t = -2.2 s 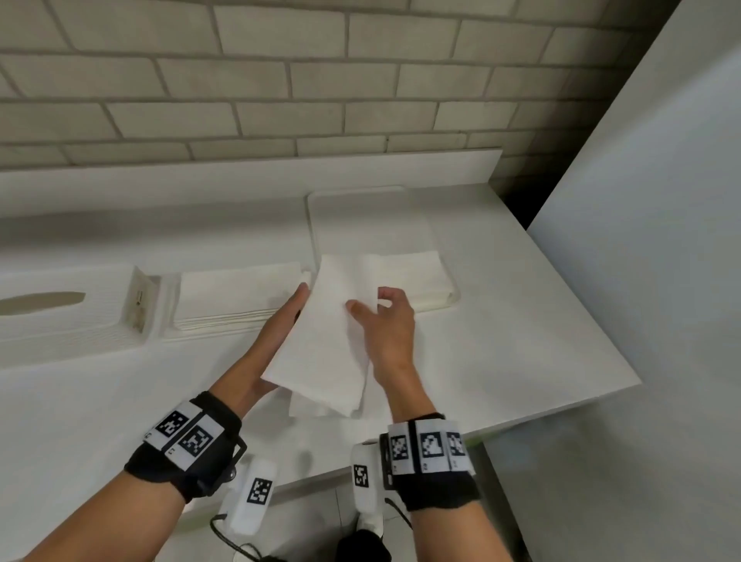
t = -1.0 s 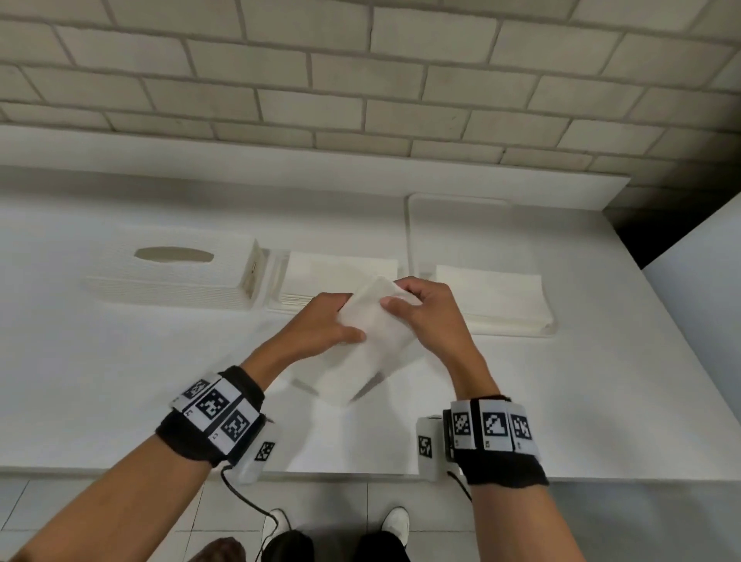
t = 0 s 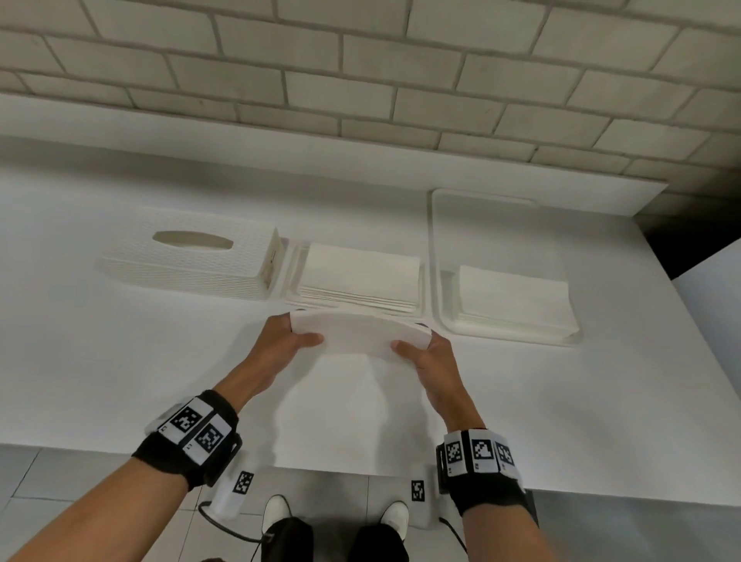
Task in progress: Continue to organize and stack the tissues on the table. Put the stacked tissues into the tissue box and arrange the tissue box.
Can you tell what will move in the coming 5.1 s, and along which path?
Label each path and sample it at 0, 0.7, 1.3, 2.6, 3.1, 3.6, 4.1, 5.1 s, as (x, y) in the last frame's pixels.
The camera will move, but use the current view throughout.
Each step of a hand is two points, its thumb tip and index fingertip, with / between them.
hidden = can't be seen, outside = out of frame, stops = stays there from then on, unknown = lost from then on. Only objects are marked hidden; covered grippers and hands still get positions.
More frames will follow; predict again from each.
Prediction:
white tissue stack: (360, 331) (361, 332) (365, 264) stops
white tissue stack: (515, 300) (515, 300) (515, 300) (505, 299) (510, 296) (523, 293) (544, 231) (353, 321)
left hand: (325, 336)/(325, 318) (315, 323)/(313, 318) (321, 258)/(314, 240) (469, 293)/(465, 294) (478, 285)/(467, 283) (513, 281)/(498, 279) (497, 209)/(506, 202) (307, 332)/(297, 299)
right hand: (392, 344)/(395, 325) (410, 344)/(405, 345) (414, 269)/(421, 254) (547, 308)/(561, 294) (547, 309)/(559, 294) (550, 306)/(563, 293) (595, 273)/(547, 269) (401, 345)/(392, 315)

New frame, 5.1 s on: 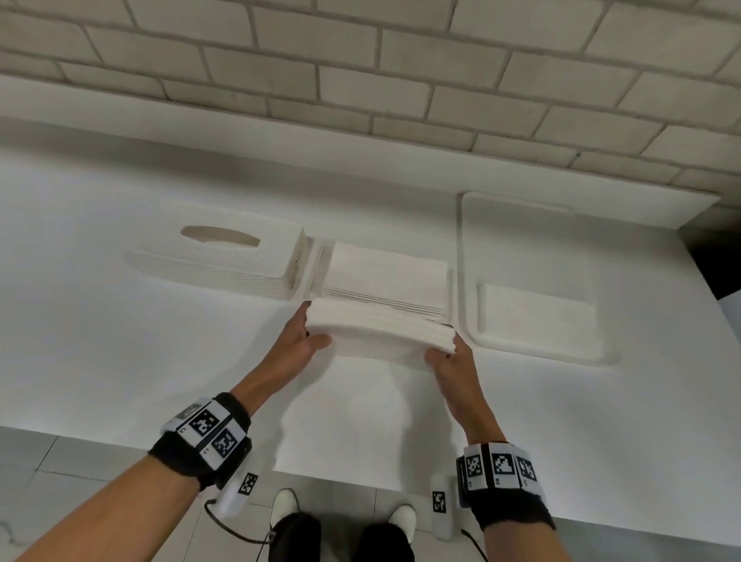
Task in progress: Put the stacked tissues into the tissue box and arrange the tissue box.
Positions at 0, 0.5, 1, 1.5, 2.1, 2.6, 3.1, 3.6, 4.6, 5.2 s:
white tissue stack: (380, 330) (382, 337) (391, 271) (390, 268) (393, 274) stops
white tissue stack: (538, 320) (538, 320) (538, 320) (538, 320) (538, 320) (557, 317) (566, 316) (582, 286) (365, 343) (367, 340)
left hand: (331, 337)/(321, 301) (323, 338)/(323, 306) (334, 263)/(333, 249) (341, 259)/(341, 250) (395, 235)/(395, 217) (493, 306)/(493, 310) (524, 303)/(505, 295) (517, 264)/(509, 256) (314, 338)/(315, 316) (311, 331)/(315, 315)
right hand: (428, 357)/(419, 324) (438, 361)/(426, 333) (451, 283)/(458, 271) (443, 280)/(439, 278) (534, 277)/(526, 273) (579, 327)/(593, 323) (579, 329)/(592, 327) (631, 281)/(586, 282) (416, 363)/(404, 336) (421, 359)/(419, 359)

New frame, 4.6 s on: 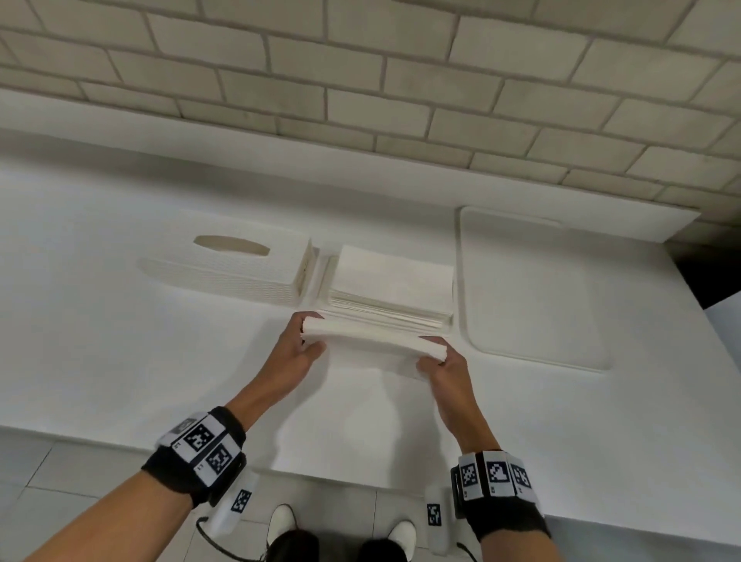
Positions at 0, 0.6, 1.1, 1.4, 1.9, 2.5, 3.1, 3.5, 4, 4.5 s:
white tissue stack: (374, 344) (376, 342) (405, 264) (402, 270) (396, 275) (383, 269) (383, 269) (383, 269) hidden hidden
white slotted tissue box cover: (232, 257) (232, 257) (232, 257) (232, 257) (232, 257) (232, 257) (231, 236) (367, 203) (398, 264) (390, 282)
left hand: (323, 342)/(325, 320) (320, 335)/(325, 319) (354, 253)/(355, 245) (353, 261)/(353, 255) (347, 272)/(346, 276) (194, 216)/(186, 207) (163, 220)/(157, 233) (294, 188)/(291, 194) (338, 252)/(332, 253) (336, 270)/(325, 271)
right hand: (421, 366)/(410, 340) (425, 362)/(424, 362) (455, 271)/(465, 262) (449, 279)/(457, 270) (450, 289)/(447, 284) (312, 236)/(311, 234) (289, 230)/(303, 224) (444, 211)/(449, 206) (466, 279)/(465, 266) (454, 294)/(460, 293)

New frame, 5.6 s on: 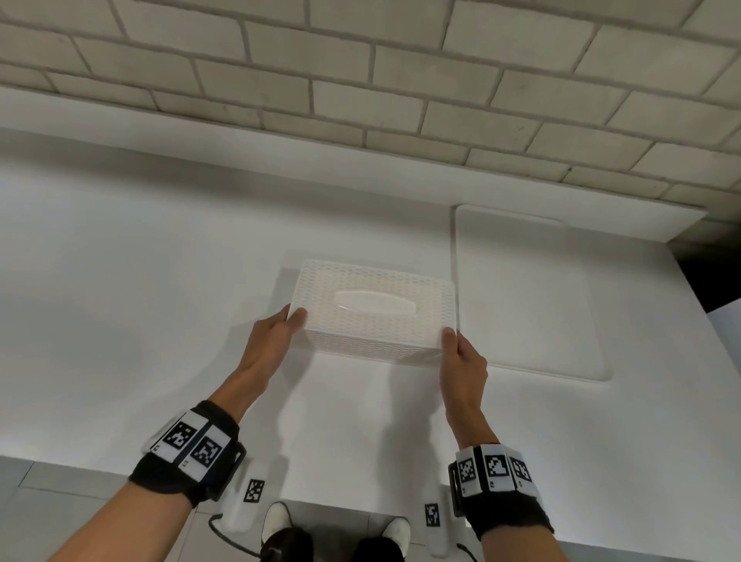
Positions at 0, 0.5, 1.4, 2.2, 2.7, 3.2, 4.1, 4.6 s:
left hand: (302, 310)/(301, 307) (312, 304)/(318, 299) (310, 261)/(298, 243) (371, 306)/(370, 296) (366, 304)/(367, 304) (366, 303)/(368, 300) (294, 262)/(306, 281) (292, 256)/(306, 271)
right hand: (450, 332)/(441, 356) (453, 328)/(442, 331) (442, 280)/(450, 271) (390, 301)/(382, 305) (376, 308)/(377, 300) (378, 303)/(378, 303) (464, 294)/(443, 302) (463, 289)/(443, 295)

